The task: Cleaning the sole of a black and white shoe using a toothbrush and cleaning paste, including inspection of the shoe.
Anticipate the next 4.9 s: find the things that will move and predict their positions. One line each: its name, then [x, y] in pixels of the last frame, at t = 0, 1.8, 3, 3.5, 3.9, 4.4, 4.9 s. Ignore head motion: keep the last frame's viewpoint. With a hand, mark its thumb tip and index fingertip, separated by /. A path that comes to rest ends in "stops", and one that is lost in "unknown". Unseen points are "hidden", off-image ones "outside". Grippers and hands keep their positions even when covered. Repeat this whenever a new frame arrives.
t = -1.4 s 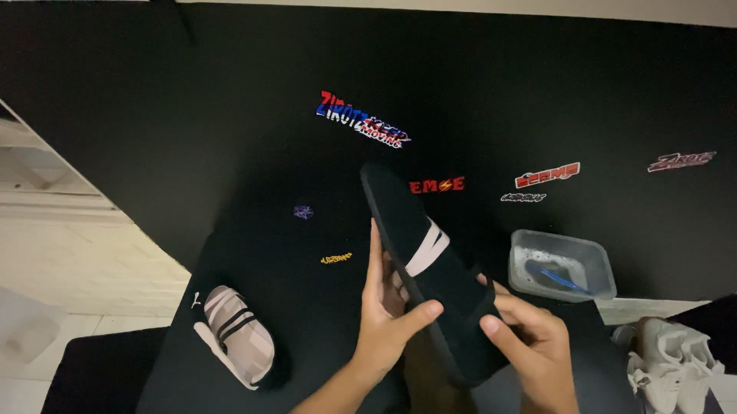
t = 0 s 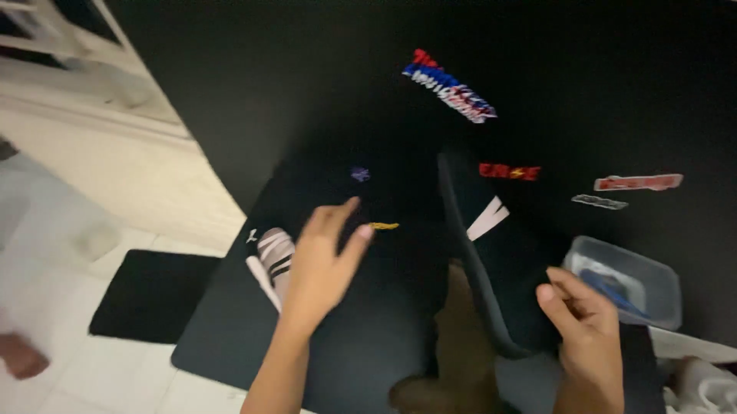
black and white strapped shoe: [501, 259] [500, 310] [505, 308] [518, 308] [507, 312] [525, 290] [519, 249]
right hand: [544, 291]/[548, 267] [590, 329]/[539, 277] [583, 330]/[546, 287] [600, 326]/[546, 284] [591, 332]/[537, 296] [582, 263]/[562, 235] [626, 260]/[593, 217]

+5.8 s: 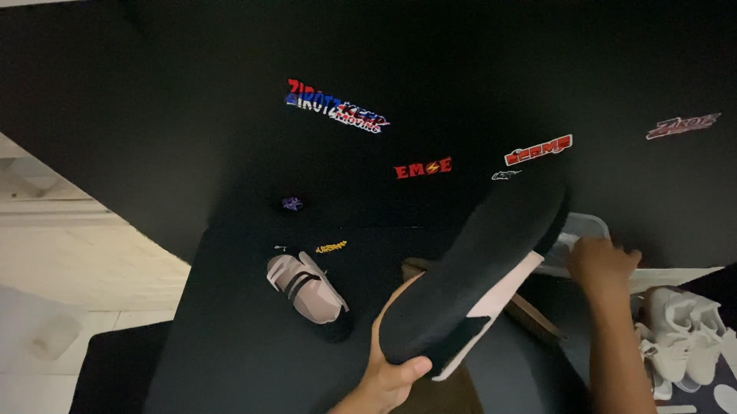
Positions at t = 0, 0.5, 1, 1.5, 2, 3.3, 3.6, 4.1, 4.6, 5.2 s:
black and white strapped shoe: [474, 279] [469, 292] [461, 258] [497, 259] [490, 260] [487, 250] [485, 252] [479, 251] [478, 246] [486, 253]
blue toothbrush: hidden hidden [611, 255] [615, 271] [610, 274] [520, 285] [519, 285] [494, 312] [483, 312] [488, 322]
left hand: [426, 356]/[424, 276] [410, 341]/[410, 294] [446, 347]/[401, 284] [474, 373]/[435, 302] [464, 367]/[434, 302] [473, 343]/[448, 274] [475, 344]/[447, 275] [455, 355]/[444, 278] [454, 350]/[437, 288] [443, 362]/[405, 314]
right hand: [579, 250]/[580, 256] [570, 250]/[578, 249] [630, 271]/[629, 261] [630, 298]/[633, 294] [633, 292]/[634, 291] [535, 241]/[535, 257] [528, 242]/[532, 259] [506, 263]/[507, 277] [511, 257]/[513, 272] [525, 267]/[525, 281]

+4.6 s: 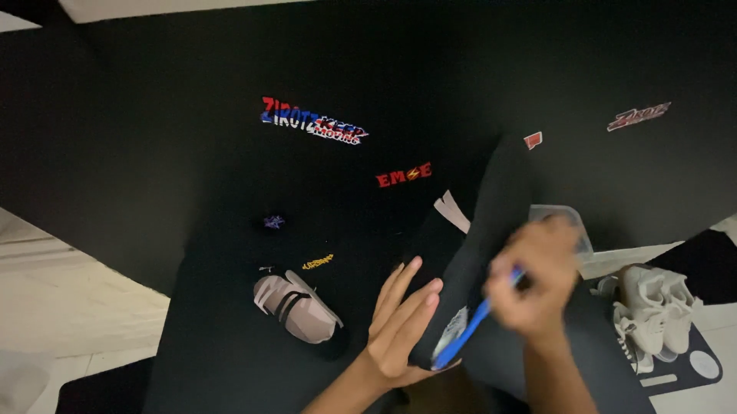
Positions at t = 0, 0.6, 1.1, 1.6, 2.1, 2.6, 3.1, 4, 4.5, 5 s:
black and white strapped shoe: [470, 251] [480, 258] [477, 261] [477, 259] [489, 259] [486, 262] [476, 246] [467, 240] [472, 230] [480, 238]
blue toothbrush: [480, 315] [486, 324] [516, 308] [510, 324] [482, 338] [582, 324] [526, 303] [510, 297] [479, 314] [504, 293]
left hand: [458, 357]/[435, 298] [448, 371]/[408, 329] [419, 381]/[448, 324] [421, 405]/[451, 329] [450, 366]/[438, 300] [462, 357]/[369, 282] [453, 330]/[411, 254] [457, 326]/[403, 256] [445, 321]/[407, 263] [445, 326]/[418, 268]
right hand: [502, 258]/[505, 272] [517, 267]/[517, 280] [537, 262]/[535, 280] [536, 277]/[541, 300] [513, 281]/[518, 301] [569, 267]/[547, 270] [550, 246]/[544, 269] [538, 255]/[536, 278] [510, 266]/[515, 288] [535, 247]/[533, 274]

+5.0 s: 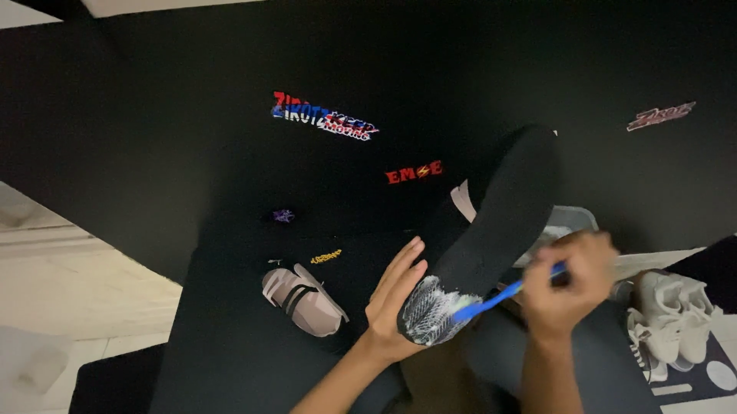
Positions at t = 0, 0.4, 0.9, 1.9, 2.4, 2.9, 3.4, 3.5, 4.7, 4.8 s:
black and white strapped shoe: [486, 236] [485, 236] [481, 242] [487, 245] [492, 242] [485, 241] [474, 235] [470, 235] [492, 241] [492, 241]
blue toothbrush: [509, 292] [475, 318] [515, 307] [492, 326] [528, 295] [479, 327] [513, 300] [477, 319] [521, 299] [496, 321]
left hand: [447, 323]/[422, 264] [447, 323]/[427, 269] [430, 305]/[446, 272] [454, 337]/[426, 274] [458, 326]/[414, 266] [462, 322]/[399, 252] [464, 320]/[388, 241] [463, 318]/[388, 240] [465, 335]/[392, 252] [458, 329]/[392, 261]
right hand: [543, 246]/[540, 274] [520, 273]/[518, 289] [554, 264]/[552, 287] [536, 271]/[536, 297] [564, 259]/[558, 279] [524, 274]/[527, 298] [551, 258]/[547, 283] [526, 270]/[527, 294] [556, 250]/[552, 278] [537, 267]/[539, 292]

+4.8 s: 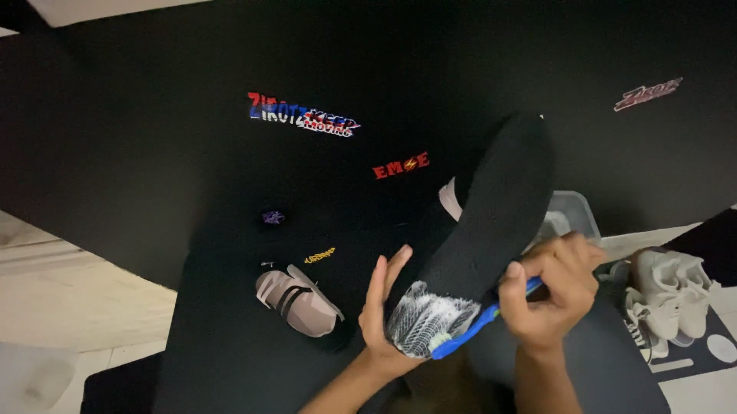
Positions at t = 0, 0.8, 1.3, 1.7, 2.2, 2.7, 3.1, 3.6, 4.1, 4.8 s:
black and white strapped shoe: [479, 236] [484, 241] [491, 249] [487, 242] [488, 243] [485, 237] [485, 239] [485, 241] [493, 248] [493, 248]
blue toothbrush: [488, 315] [521, 294] [480, 340] [512, 316] [495, 335] [525, 314] [505, 329] [494, 342] [492, 344] [477, 339]
left hand: [448, 327]/[379, 261] [455, 325]/[388, 278] [444, 333]/[402, 292] [441, 340]/[409, 304] [420, 320]/[419, 315] [424, 321]/[424, 320] [423, 325]/[423, 322] [417, 325]/[415, 317] [449, 340]/[412, 310] [450, 348]/[406, 298]
right hand: [526, 259]/[530, 284] [554, 254]/[549, 273] [523, 278]/[525, 302] [552, 271]/[544, 292] [545, 282]/[548, 303] [575, 271]/[572, 293] [550, 282]/[557, 307] [535, 287]/[536, 312] [529, 290]/[529, 312] [513, 282]/[517, 309]

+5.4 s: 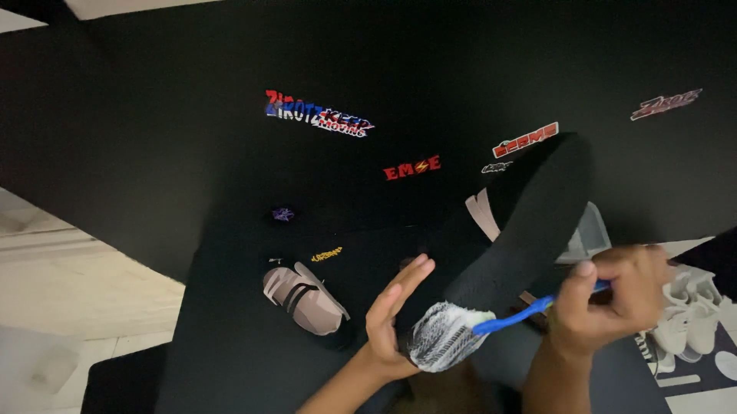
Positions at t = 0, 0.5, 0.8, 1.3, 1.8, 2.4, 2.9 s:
black and white strapped shoe: [502, 251] [498, 252] [497, 248] [484, 265] [410, 326] [410, 307] [418, 316]
blue toothbrush: [539, 306] [491, 331] [525, 307] [488, 334] [494, 282] [456, 272] [449, 279]
left hand: [457, 342]/[395, 284] [460, 345]/[401, 286] [460, 340]/[398, 287] [440, 344]/[399, 247] [389, 345]/[398, 263] [378, 239]/[397, 249] [392, 249]/[406, 262]
right hand: [583, 268]/[579, 293] [539, 277]/[541, 303] [575, 267]/[571, 294] [524, 278]/[528, 303] [515, 262]/[505, 264] [463, 239]/[474, 252] [450, 246]/[465, 254]

